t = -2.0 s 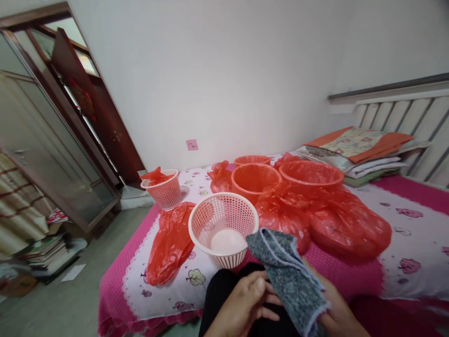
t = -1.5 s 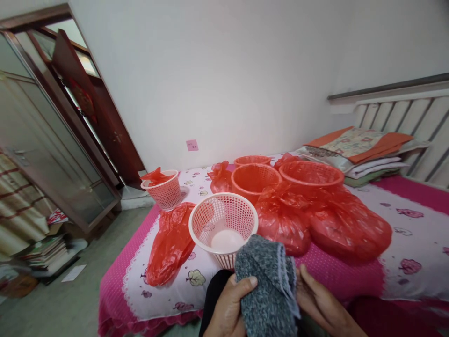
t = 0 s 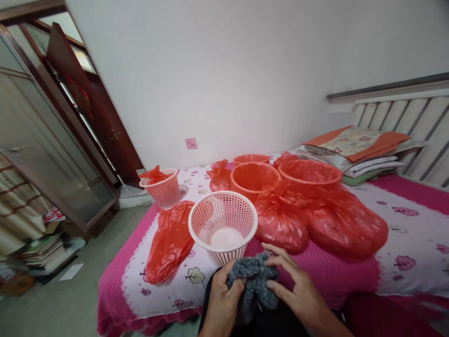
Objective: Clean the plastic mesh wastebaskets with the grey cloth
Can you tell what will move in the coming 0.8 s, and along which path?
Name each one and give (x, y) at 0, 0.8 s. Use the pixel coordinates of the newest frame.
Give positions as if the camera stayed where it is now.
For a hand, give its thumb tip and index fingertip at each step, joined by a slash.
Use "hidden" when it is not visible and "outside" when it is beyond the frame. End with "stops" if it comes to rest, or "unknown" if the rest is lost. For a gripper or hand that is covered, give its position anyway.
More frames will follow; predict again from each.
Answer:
grey cloth: (254, 283) (260, 298)
left hand: (248, 274)/(253, 264) (250, 281)/(259, 279)

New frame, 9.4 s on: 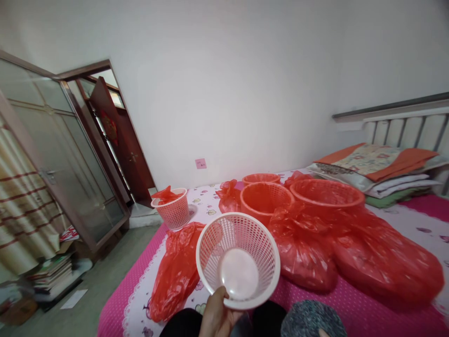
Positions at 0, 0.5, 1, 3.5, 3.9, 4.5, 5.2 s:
pale pink mesh wastebasket: (238, 261) (238, 257) (247, 267) (252, 272) stops
grey cloth: hidden hidden (312, 296) (236, 244) (235, 253) (233, 270) (229, 285)
left hand: (233, 289)/(231, 276) (230, 285)/(227, 274) (235, 297)/(231, 282) (210, 273)/(212, 265) stops

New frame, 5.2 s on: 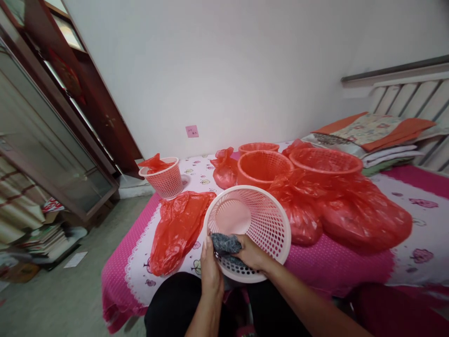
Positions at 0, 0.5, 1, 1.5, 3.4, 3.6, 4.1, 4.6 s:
grey cloth: (227, 246) (242, 273) (263, 311) (247, 298) (229, 226) (229, 227) (228, 228) (230, 232)
left hand: (208, 236)/(211, 227) (210, 234)/(212, 226) (211, 233)/(212, 226) (237, 261)/(234, 249) (233, 267)/(226, 245) stops

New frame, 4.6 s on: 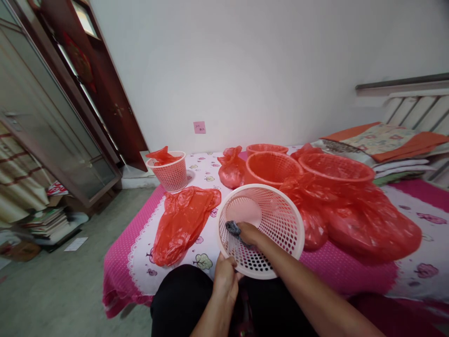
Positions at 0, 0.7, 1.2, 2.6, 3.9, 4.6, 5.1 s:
pale pink mesh wastebasket: (260, 231) (261, 233) (261, 231) (261, 230) (261, 230) (259, 226) (256, 223)
grey cloth: (234, 230) (236, 237) (241, 244) (239, 241) (234, 231) (259, 208) (270, 208)
left hand: (239, 265)/(234, 242) (240, 266)/(235, 244) (240, 265)/(235, 244) (243, 269)/(233, 239) (257, 262)/(248, 254) (248, 259)/(245, 253) (251, 259)/(246, 250)

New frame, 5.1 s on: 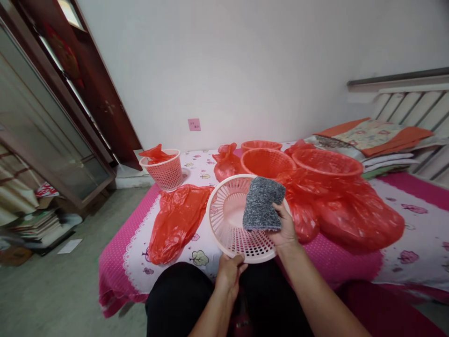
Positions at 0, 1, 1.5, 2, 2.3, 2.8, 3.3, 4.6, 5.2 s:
pale pink mesh wastebasket: (250, 219) (252, 223) (254, 224) stops
grey cloth: (263, 204) (245, 214) (234, 210) (228, 221) (228, 222) (228, 225) (230, 229) (238, 243) (244, 248)
left hand: (245, 254)/(241, 245) (237, 258)/(235, 247) (237, 256)/(234, 245) (237, 257)/(235, 246) (239, 259)/(236, 247) (241, 261)/(237, 247) (244, 263)/(237, 246) stops
right hand: (270, 203)/(269, 194) (248, 214)/(244, 210) (239, 212)/(236, 209) (229, 225)/(229, 224) (227, 225)/(228, 227) (228, 232)/(230, 232) (238, 241)/(234, 236) (246, 247)/(239, 246) (240, 245)/(239, 246)

